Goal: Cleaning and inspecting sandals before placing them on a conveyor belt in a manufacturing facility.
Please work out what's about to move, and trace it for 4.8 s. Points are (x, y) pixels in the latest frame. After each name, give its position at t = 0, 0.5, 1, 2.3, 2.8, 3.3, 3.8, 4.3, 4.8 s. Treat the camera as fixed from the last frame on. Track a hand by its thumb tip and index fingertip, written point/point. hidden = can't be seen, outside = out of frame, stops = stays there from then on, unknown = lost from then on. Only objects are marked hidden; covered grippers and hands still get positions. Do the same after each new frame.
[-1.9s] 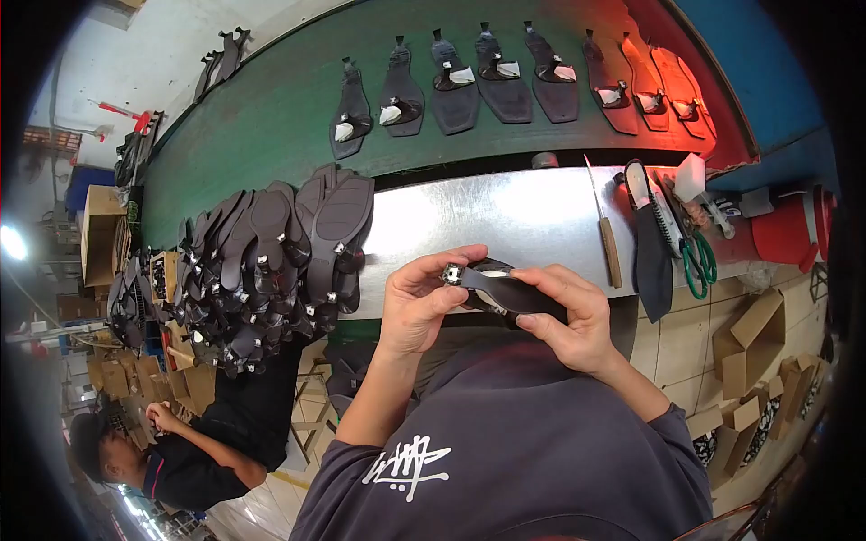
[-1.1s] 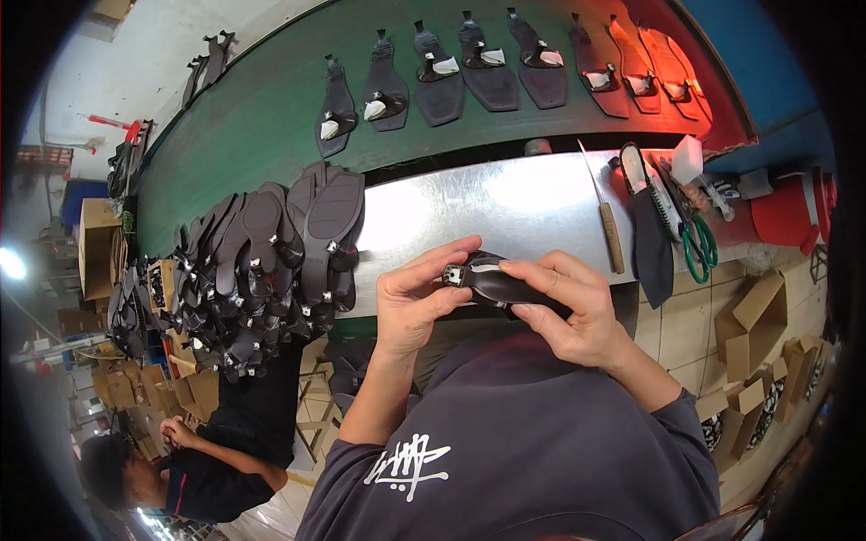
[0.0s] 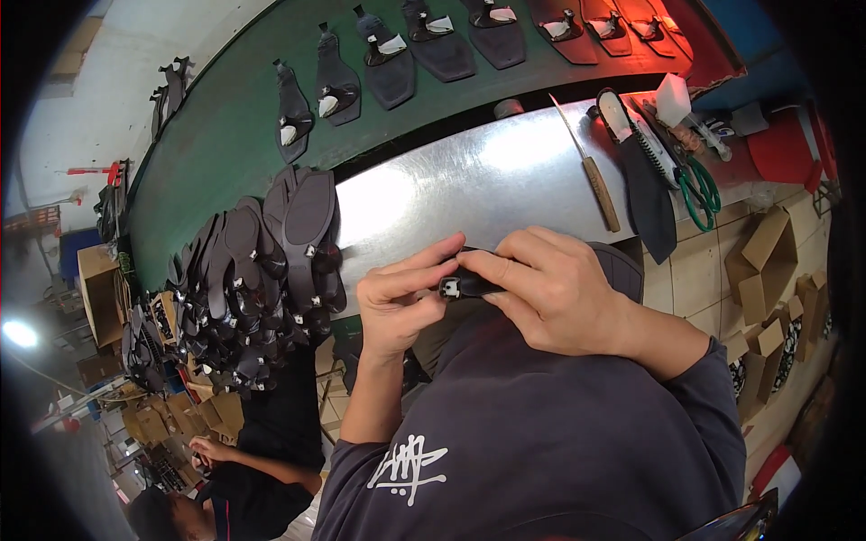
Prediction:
black heeled sandal sole: (482, 281) (497, 271) (498, 272) (495, 271) (494, 275) (506, 268) (471, 197) (492, 171) (503, 188)
wooden-handled metal awl: (587, 161) (587, 161) (587, 161) (587, 161) (587, 161) (587, 161) (581, 157) (500, 281) (511, 253)
left hand: (443, 297)/(452, 263) (440, 273)/(455, 233) (451, 276)/(456, 233) (445, 263)/(464, 242) (465, 269)/(475, 258) (469, 280)/(471, 276) (413, 253)/(429, 235) (435, 225)/(459, 229) (422, 221)/(451, 231)
right hand: (502, 295)/(477, 257) (501, 279)/(488, 265) (496, 284)/(481, 274) (496, 276)/(497, 248) (492, 282)/(492, 259) (496, 279)/(494, 270) (586, 162)/(581, 137) (504, 285)/(482, 237) (514, 267)/(493, 236)

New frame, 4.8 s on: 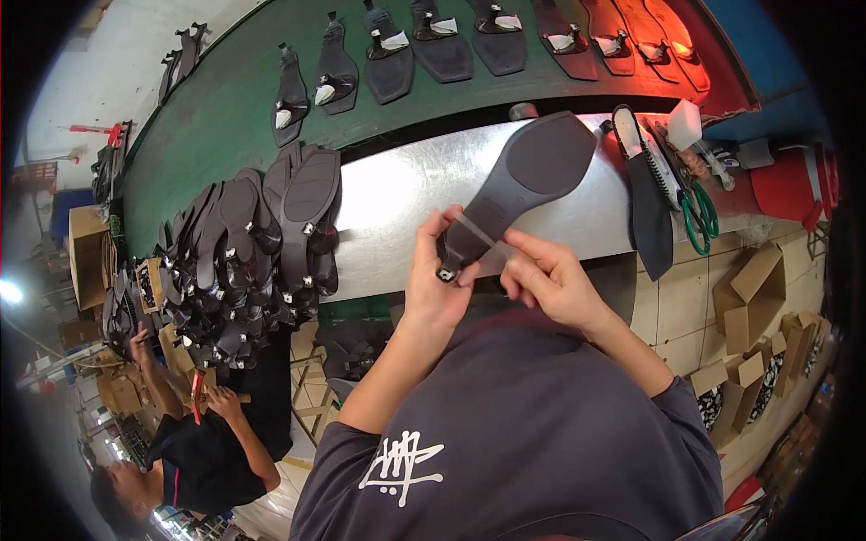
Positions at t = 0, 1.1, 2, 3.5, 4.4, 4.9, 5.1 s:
black heeled sandal sole: (511, 188) (509, 195) (429, 164) (395, 186) (204, 206) hidden hidden
wooden-handled metal awl: (511, 253) (472, 309) (479, 279) (512, 253) (550, 195) (564, 185) (573, 176)
left hand: (426, 211)/(455, 225) (350, 215)/(421, 237) (388, 200)/(445, 225) (481, 239)/(458, 180) (206, 264)/(193, 237) (162, 308)/(168, 311) (128, 309)/(123, 304)
right hand: (514, 267)/(495, 234) (478, 317)/(474, 308) (481, 288)/(487, 286) (514, 257)/(501, 202) (544, 190)/(525, 172) (559, 173)/(540, 160) (569, 164)/(554, 146)

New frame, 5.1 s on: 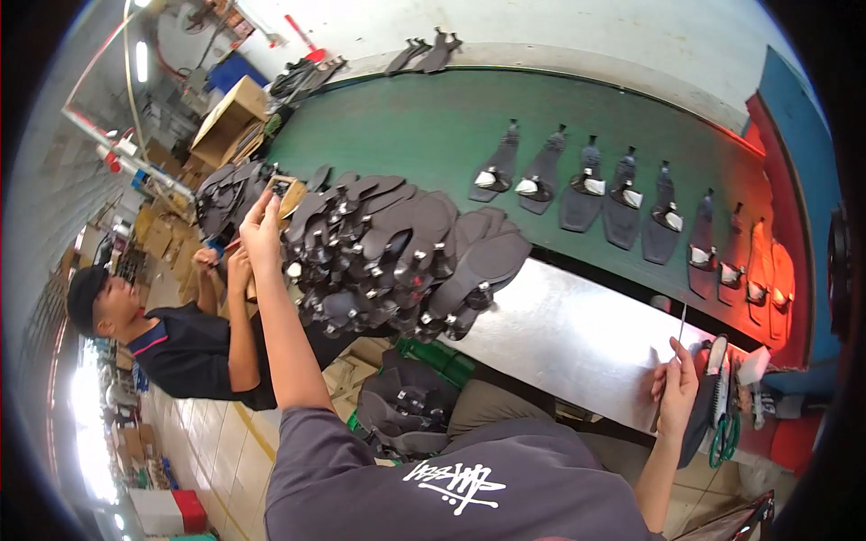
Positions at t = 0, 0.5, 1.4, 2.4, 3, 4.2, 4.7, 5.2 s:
black heeled sandal sole: (498, 166) (506, 157) (638, 248) (620, 400) (614, 401) (609, 406) (606, 407) (604, 400)
wooden-handled metal awl: (670, 369) (674, 365) (683, 348) (685, 370) stops
left hand: (276, 199)/(272, 191) (507, 178)/(484, 175) (610, 246)/(607, 226) (583, 378)/(599, 356) (581, 383)/(595, 359) (567, 387)/(595, 370) (565, 392)/(595, 377) (572, 379)/(600, 360)
right hand: (672, 360)/(671, 341) (680, 367)/(686, 347) (677, 366)/(683, 348) (617, 426)/(641, 391) (615, 425)/(628, 393) (613, 421)/(629, 390) (608, 420)/(620, 387) (606, 411)/(605, 396)

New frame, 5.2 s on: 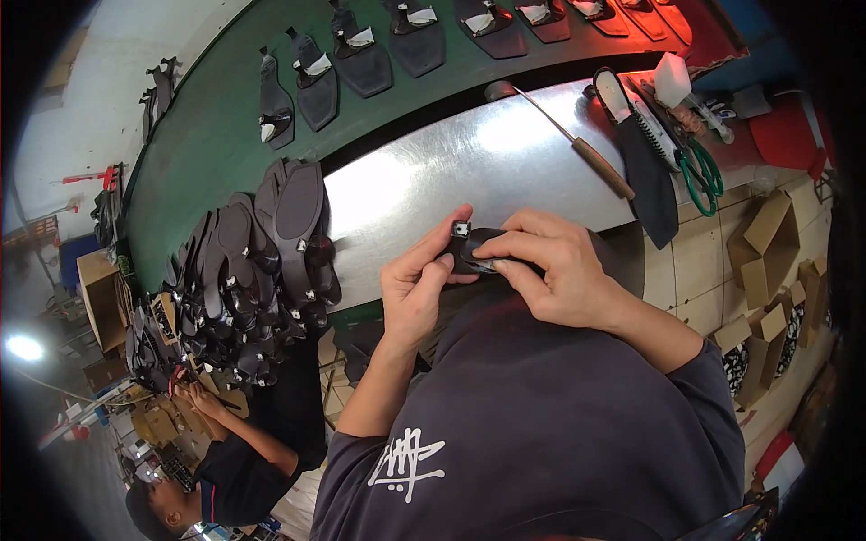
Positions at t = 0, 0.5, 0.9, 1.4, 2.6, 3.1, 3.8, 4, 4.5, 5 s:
black heeled sandal sole: (498, 252) (503, 263) (503, 262) (492, 264) (494, 271) (443, 185) (473, 156) (476, 164) (478, 171) (504, 183)
wooden-handled metal awl: (575, 141) (575, 141) (575, 141) (575, 141) (575, 141) (571, 144) (494, 263) (505, 248) (502, 236) (495, 253)
left hand: (445, 257)/(456, 215) (454, 262)/(459, 223) (455, 257)/(460, 219) (434, 240)/(449, 205) (457, 266)/(471, 261) (370, 240)/(371, 210) (432, 207)/(448, 210) (426, 212)/(442, 222) (414, 205)/(437, 211) (365, 223)/(430, 222)
right hand: (508, 263)/(490, 251) (500, 291)/(489, 273) (495, 286)/(493, 270) (495, 278)/(487, 258) (489, 267)/(494, 257) (577, 128)/(570, 101) (497, 267)/(476, 218) (502, 254)/(480, 216) (504, 248)/(479, 216) (492, 259)/(464, 240)

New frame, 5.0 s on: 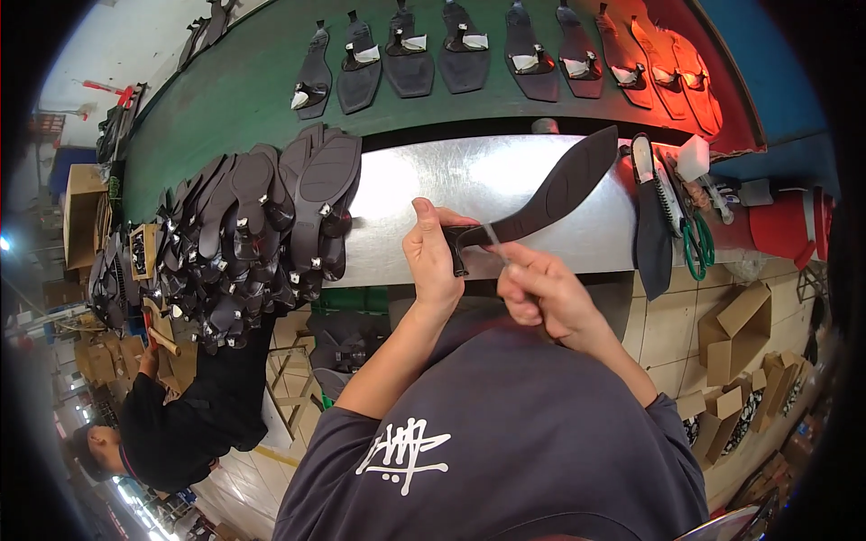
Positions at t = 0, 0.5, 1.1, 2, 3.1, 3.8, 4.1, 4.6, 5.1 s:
black heeled sandal sole: (541, 206) (538, 210) (413, 170) (152, 175) hidden hidden hidden hidden hidden
black heeled sandal sole: (313, 76) (313, 76) (313, 76) (313, 76) (306, 79) (369, 49) (539, 195) (533, 226) (524, 237)
wooden-handled metal awl: (511, 268) (500, 273) (504, 261) (558, 212) (585, 187) (580, 174) (579, 151) (596, 179) (596, 179)
left hand: (406, 204)/(463, 223) (373, 209)/(455, 224) (407, 198)/(459, 207) (165, 219)/(164, 211) (318, 99)/(294, 112) (313, 72)/(302, 71) (456, 206)/(452, 183) (463, 226)/(462, 188) (463, 232)/(465, 192)
right hand: (513, 270)/(488, 248) (506, 283)/(498, 271) (512, 269)/(508, 265) (551, 218)/(545, 226) (587, 197)/(586, 157) (575, 185)/(576, 171) (584, 199)/(562, 141) (536, 255)/(547, 203) (535, 263)/(531, 217)

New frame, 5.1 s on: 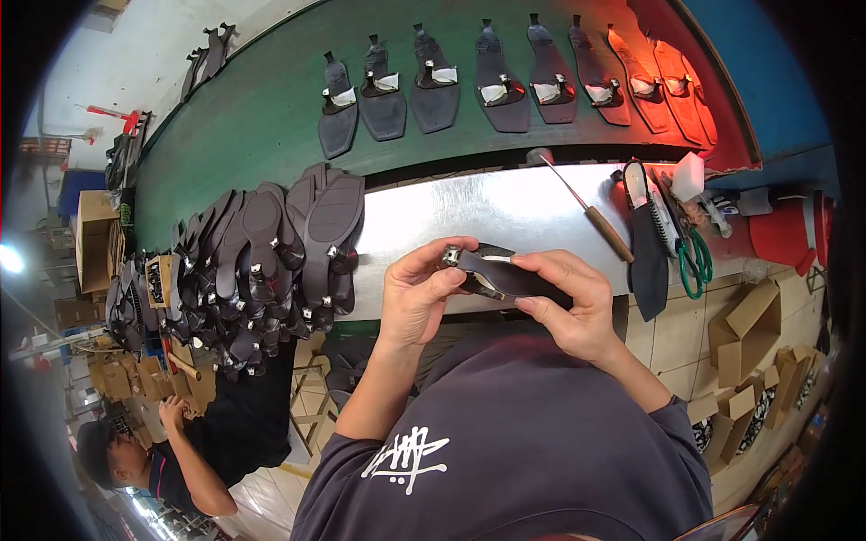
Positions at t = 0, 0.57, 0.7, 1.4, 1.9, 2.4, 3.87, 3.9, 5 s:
black heeled sandal sole: (514, 277) (511, 276) (509, 276) (513, 277) (517, 271) (513, 273) (513, 295) (513, 295) (509, 305)
left hand: (457, 276)/(458, 237) (464, 282)/(459, 243) (465, 283)/(460, 245) (459, 289)/(472, 257) (468, 276)/(480, 241) (470, 277)/(483, 239) (468, 269)/(487, 255) (469, 271)/(488, 259) (478, 291)/(489, 287)
right hand: (524, 302)/(518, 261) (525, 300)/(517, 258) (526, 297)/(515, 256) (519, 295)/(512, 253) (515, 283)/(509, 256) (511, 287)/(504, 277) (517, 297)/(520, 276) (517, 297)/(523, 277) (506, 298)/(507, 295)

